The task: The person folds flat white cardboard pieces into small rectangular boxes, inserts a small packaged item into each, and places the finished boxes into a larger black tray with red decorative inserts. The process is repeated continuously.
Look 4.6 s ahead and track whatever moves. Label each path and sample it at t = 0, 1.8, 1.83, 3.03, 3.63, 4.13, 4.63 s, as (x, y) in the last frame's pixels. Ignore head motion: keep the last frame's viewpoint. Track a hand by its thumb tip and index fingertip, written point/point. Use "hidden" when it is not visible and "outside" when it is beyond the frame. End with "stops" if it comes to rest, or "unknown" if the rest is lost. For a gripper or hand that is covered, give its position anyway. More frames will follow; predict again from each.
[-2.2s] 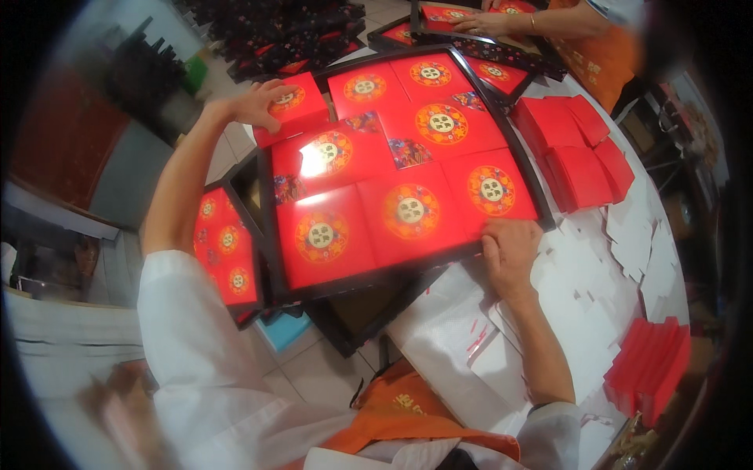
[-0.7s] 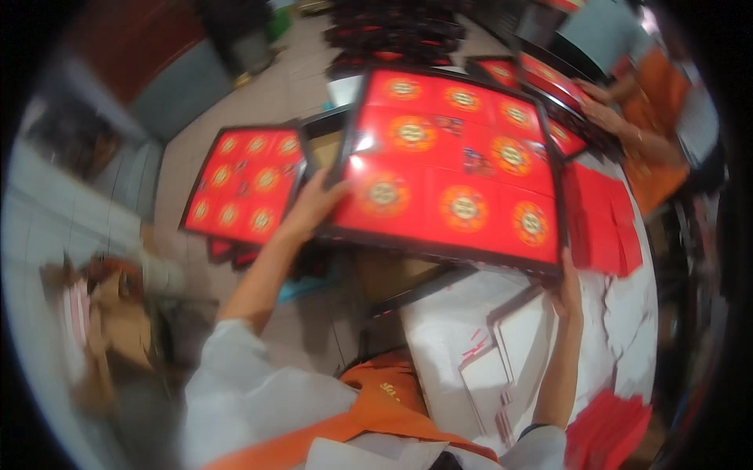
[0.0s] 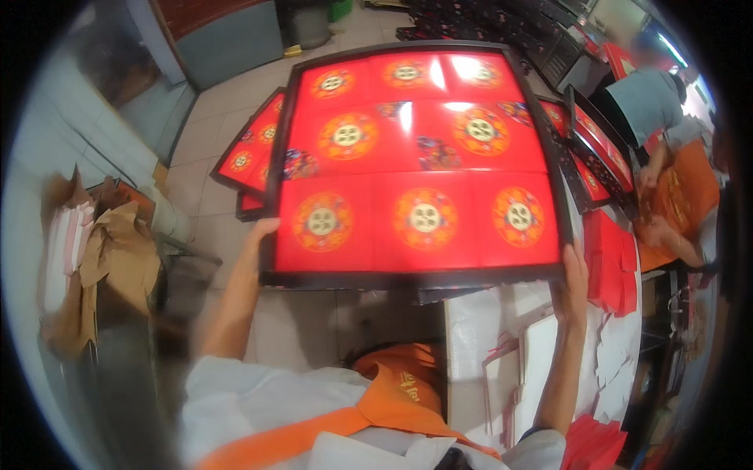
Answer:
black tray filled with red boxes: (414, 162) (297, 148) stops
empty black tray with brown base: hidden (467, 189) (472, 192) (500, 209) stops
red and white cardboard box blank: hidden (563, 364) (563, 364) (567, 388) (508, 415) stops
left hand: (276, 216)/(292, 209) (408, 216)/(384, 194) (412, 217)/(388, 190) (578, 317)/(579, 312) (519, 409)/(533, 408) (492, 397)/(493, 384) (490, 406)/(495, 396)
right hand: (572, 242)/(562, 224) (516, 380)/(519, 363) (518, 392)/(523, 376) (540, 441)/(550, 443) (531, 443)/(536, 437) (520, 429)/(517, 416) (511, 427)/(511, 412)

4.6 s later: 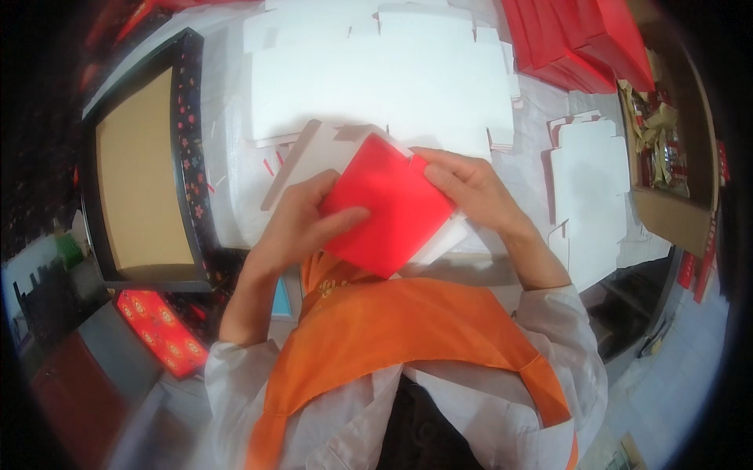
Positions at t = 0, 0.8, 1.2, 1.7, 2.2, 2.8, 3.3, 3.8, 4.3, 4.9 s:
red and white cardboard box blank: (384, 202) (378, 217) (375, 220) (375, 225) (369, 231) (366, 230) (364, 237) (376, 195) (382, 248) (381, 252)
left hand: (364, 215)/(358, 192) (365, 218)/(366, 200) (365, 222)/(369, 210) (371, 224)/(377, 210) (367, 220)/(373, 208) (362, 215)/(367, 205) (365, 221)/(370, 205) (332, 142)/(313, 111) (353, 235)/(334, 199) (349, 222)/(329, 206)
right hand: (429, 169)/(408, 154) (423, 205)/(404, 171) (417, 214)/(403, 177) (415, 212)/(402, 178) (410, 216)/(392, 193) (402, 217)/(386, 185) (403, 228)/(383, 196) (417, 200)/(438, 122) (437, 216)/(421, 196) (425, 210)/(426, 184)

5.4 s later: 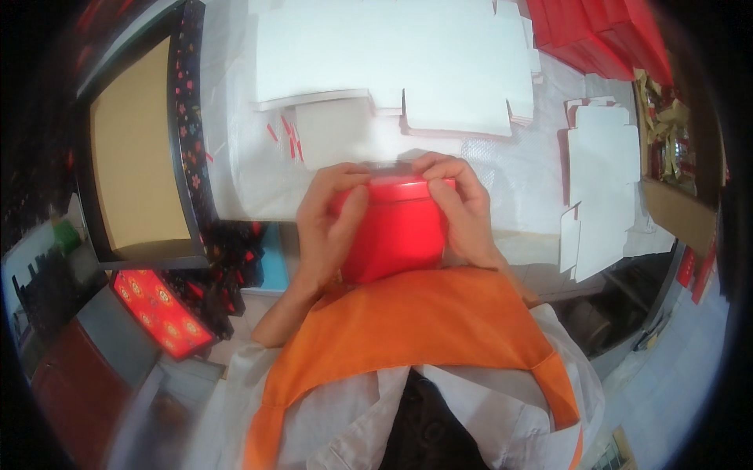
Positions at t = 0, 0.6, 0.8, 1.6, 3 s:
left hand: (358, 190)/(363, 183) (366, 203)/(355, 198) (370, 207)/(359, 196) (352, 199)/(351, 198) (407, 203)/(408, 196)
right hand: (434, 185)/(427, 179) (428, 186)/(413, 189) (426, 181)/(410, 186) (432, 188)/(408, 175) (427, 189)/(406, 184)

